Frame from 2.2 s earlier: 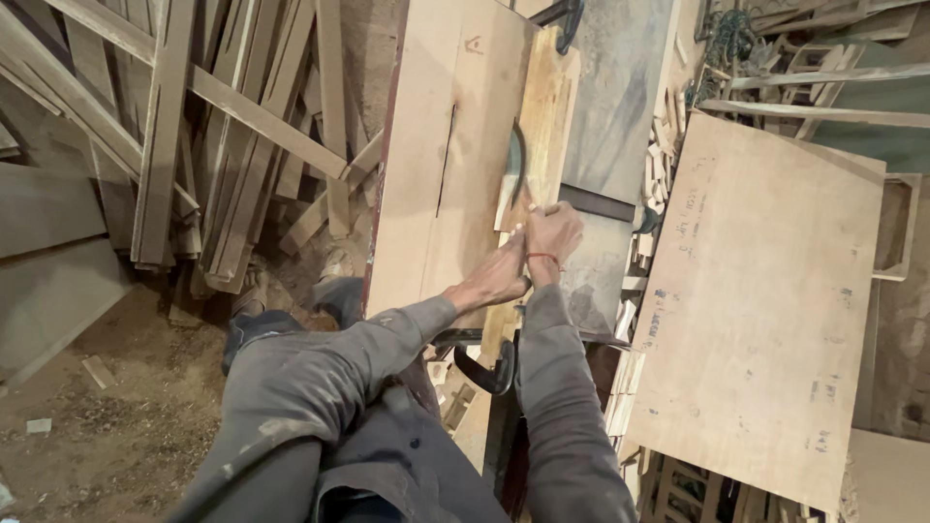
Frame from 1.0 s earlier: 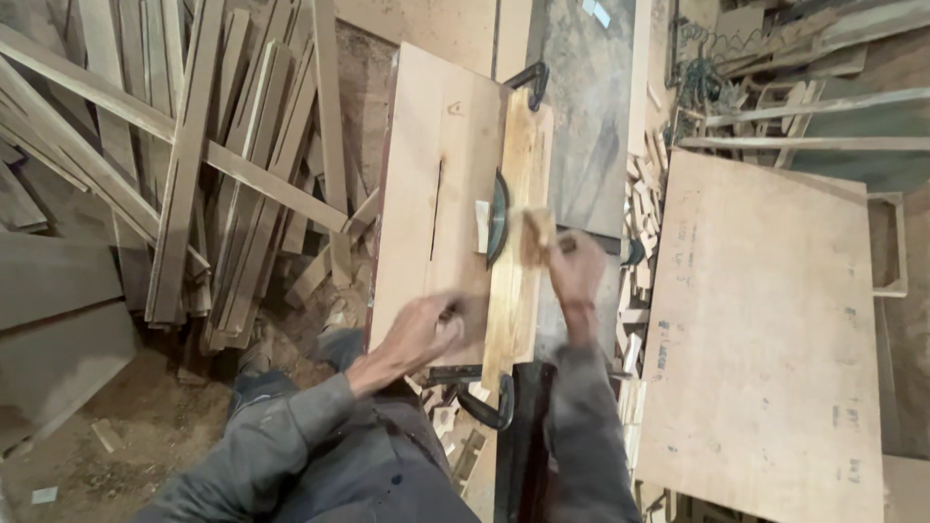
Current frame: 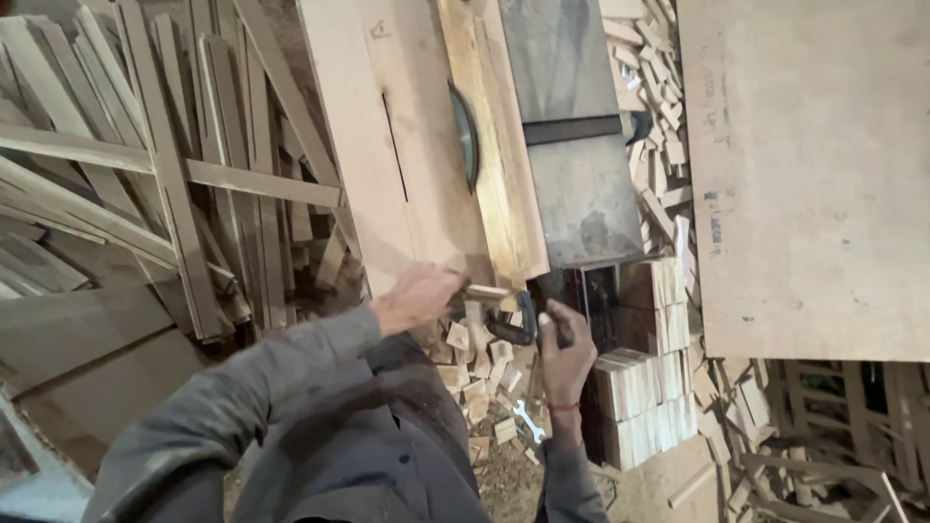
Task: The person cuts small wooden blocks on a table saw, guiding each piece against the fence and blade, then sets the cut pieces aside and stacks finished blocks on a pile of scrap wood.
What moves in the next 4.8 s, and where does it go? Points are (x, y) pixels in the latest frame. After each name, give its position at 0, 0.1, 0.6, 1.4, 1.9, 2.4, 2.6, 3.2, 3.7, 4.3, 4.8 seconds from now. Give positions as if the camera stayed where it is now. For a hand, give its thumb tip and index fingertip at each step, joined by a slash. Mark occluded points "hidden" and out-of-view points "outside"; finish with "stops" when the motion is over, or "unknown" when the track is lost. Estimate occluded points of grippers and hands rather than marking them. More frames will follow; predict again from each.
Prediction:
small wooden block: (484, 292) (492, 298) (495, 240) (492, 211) (490, 202) (487, 188) (486, 181) (482, 173) (484, 165) (482, 162) (484, 144)
left hand: (455, 296)/(457, 287) (472, 297)/(473, 289) (453, 247)/(446, 225) (506, 270)/(490, 226) (512, 264)/(494, 218) (507, 246)/(497, 205) (507, 240)/(497, 204) (515, 227)/(495, 181) (509, 224)/(495, 182) (512, 218)/(495, 175) (508, 205)/(500, 177)
right hand: (542, 318)/(547, 303) (529, 314)/(535, 294) (507, 246)/(521, 236) (502, 216)/(513, 210) (501, 209)/(511, 205) (498, 190)/(509, 185) (498, 185)/(508, 180) (496, 178)/(506, 171) (495, 171)/(505, 163) (491, 165)/(503, 157) (488, 143)/(500, 136)

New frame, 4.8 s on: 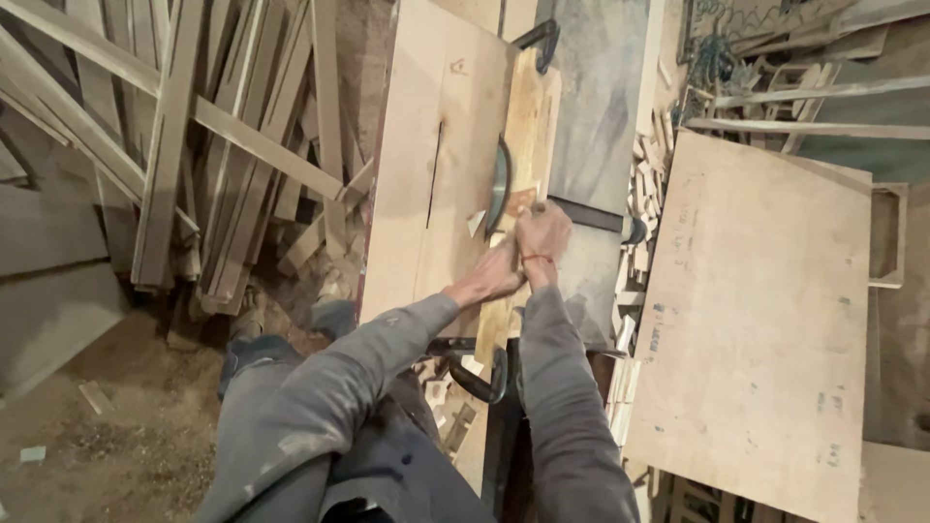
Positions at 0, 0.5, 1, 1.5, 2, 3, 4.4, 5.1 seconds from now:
small wooden block: (520, 205) (488, 307) (473, 343) (486, 319) (506, 277) (510, 246) (514, 220) (526, 205)
left hand: (524, 268)/(523, 239) (480, 322)/(484, 296) (457, 335)/(459, 329) (468, 334)/(467, 336) (494, 316)/(505, 275) (507, 301)/(510, 253) (515, 289)/(520, 236) (516, 281)/(525, 246)
right hand: (524, 205)/(535, 203) (507, 343)/(519, 322) (517, 383)/(522, 371) (492, 343)/(499, 329) (519, 282)/(525, 283) (519, 255)/(530, 258) (524, 227)/(533, 229) (530, 208)/(543, 210)

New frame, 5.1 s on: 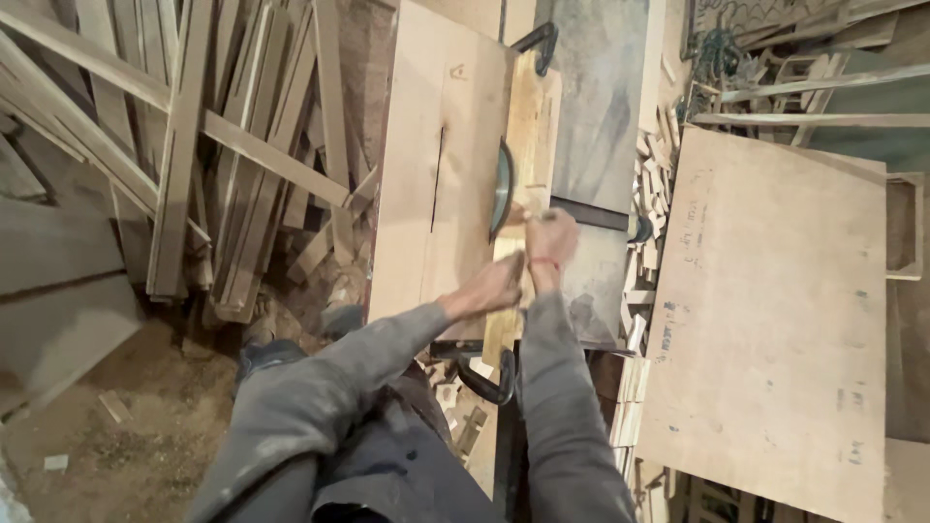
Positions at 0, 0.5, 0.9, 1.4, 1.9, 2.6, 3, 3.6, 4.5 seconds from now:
small wooden block: (529, 206) (480, 345) (477, 351) hidden hidden hidden hidden hidden hidden
stack of wooden blocks: (620, 376) (620, 376) (620, 376) (620, 376) (626, 373) (663, 464) (609, 501) (615, 497) (614, 490)
left hand: (520, 282)/(528, 248) (453, 350)/(469, 342) (461, 382)/(464, 360) (450, 445)/(470, 421) (444, 412)/(452, 389) (460, 406)/(469, 383) (451, 422)/(461, 400) (446, 411)/(455, 389) (464, 349)/(472, 339)
right hand: (532, 209)/(545, 211) (511, 377)/(523, 358) (547, 453)/(557, 444) (616, 426)/(647, 437) (618, 373)/(671, 368) (693, 490)/(681, 477) outside (619, 493)/outside (506, 367)/(509, 349)

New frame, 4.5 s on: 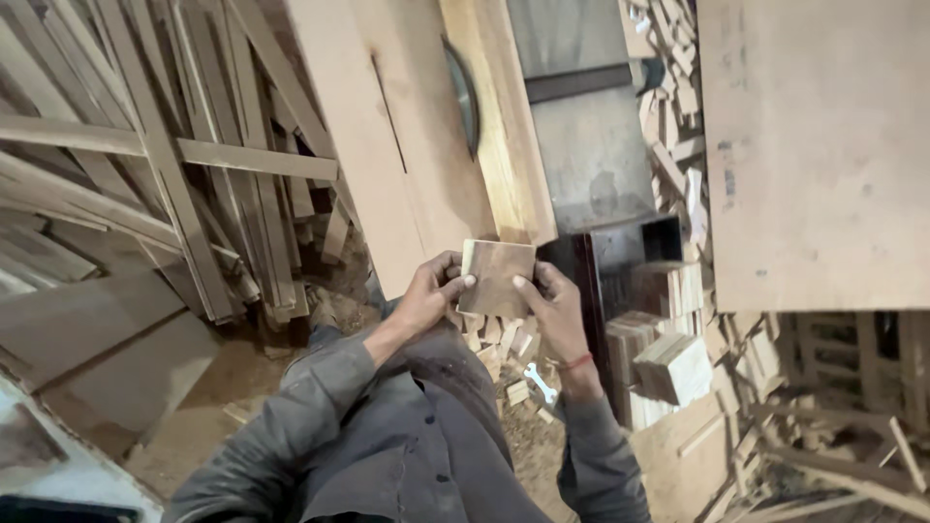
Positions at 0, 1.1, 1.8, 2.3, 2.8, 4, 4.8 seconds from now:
small wooden block: (497, 278) (501, 199) (489, 161) (485, 146) (481, 131) (479, 61) (423, 187)
left hand: (472, 277)/(478, 264) (511, 247)/(489, 207) (508, 206)/(482, 167) (513, 216)/(492, 170) (511, 200)/(489, 157) (471, 238)/(473, 203) (406, 216)/(418, 189)
right hand: (515, 281)/(516, 261) (509, 199)/(523, 198) (501, 163)/(514, 163) (496, 146)/(512, 144) (492, 129)/(508, 125) (476, 53)/(498, 51) (528, 283)/(536, 254)

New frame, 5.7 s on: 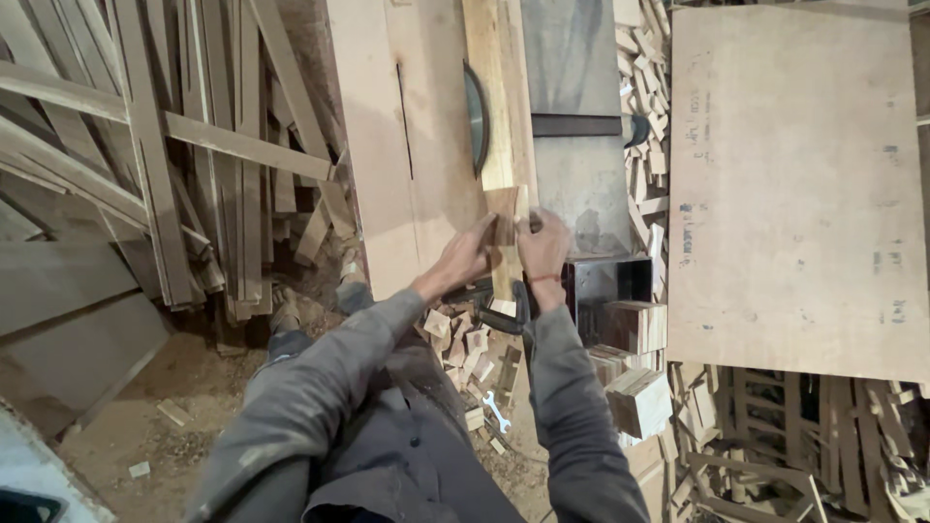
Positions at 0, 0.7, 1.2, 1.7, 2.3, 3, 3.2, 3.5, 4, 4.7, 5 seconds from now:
small wooden block: (503, 214) (496, 199) (496, 176) (491, 163) (489, 147) (494, 125) (496, 112) (517, 76) (469, 295) (478, 268) (490, 280)
left hand: (487, 253)/(488, 219) (493, 242)/(490, 199) (491, 220)/(490, 181) (502, 228)/(496, 182) (501, 213)/(494, 169) (512, 230)/(506, 193) (491, 258)/(497, 223) (465, 265)/(471, 227) (447, 301)/(454, 292) (457, 257)/(458, 256) (470, 281)/(479, 271)
right hand: (521, 217)/(526, 213) (513, 207)/(522, 208) (513, 182)/(519, 183) (510, 165)/(518, 167) (509, 147)/(515, 149) (505, 122)/(512, 123) (501, 110)/(510, 110) (523, 76)/(532, 79) (488, 302)/(478, 287) (542, 317)/(549, 301) (517, 292)/(525, 268)

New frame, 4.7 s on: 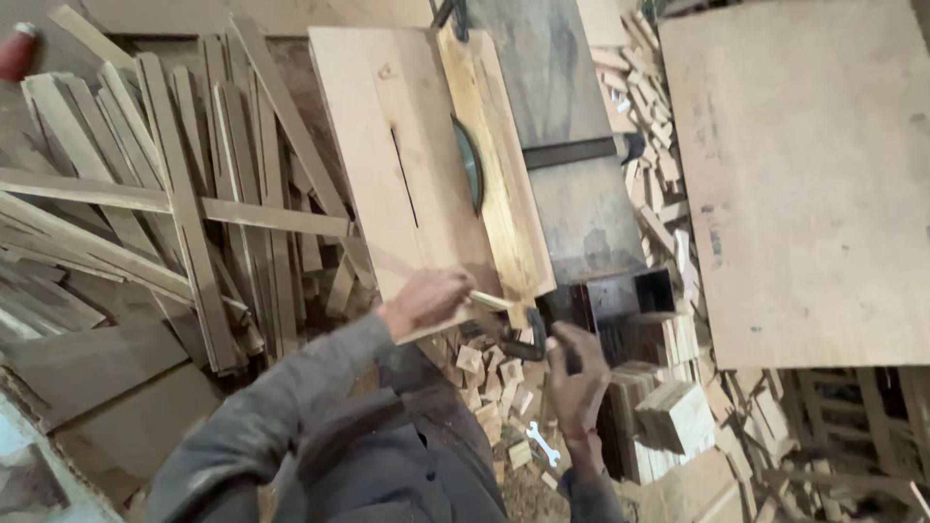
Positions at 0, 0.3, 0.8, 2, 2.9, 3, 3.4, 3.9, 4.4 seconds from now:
small wooden block: (487, 301) (498, 312) (505, 242) (494, 202) (491, 188) (492, 186) (494, 170) (496, 303) (500, 267)
left hand: (466, 293)/(467, 292) (481, 315)/(489, 304) (504, 289)/(501, 255) (515, 252)/(498, 211) (515, 243)/(501, 201) (517, 240)/(504, 205) (510, 240)/(509, 213) (483, 307)/(484, 292) (474, 295)/(473, 273)
right hand: (551, 341)/(555, 325) (524, 319)/(529, 296) (518, 243)/(523, 235) (505, 204)/(513, 201) (500, 187)/(508, 182) (499, 185)/(509, 177) (496, 163)/(508, 160) (525, 312)/(541, 281) (521, 285)/(527, 279)

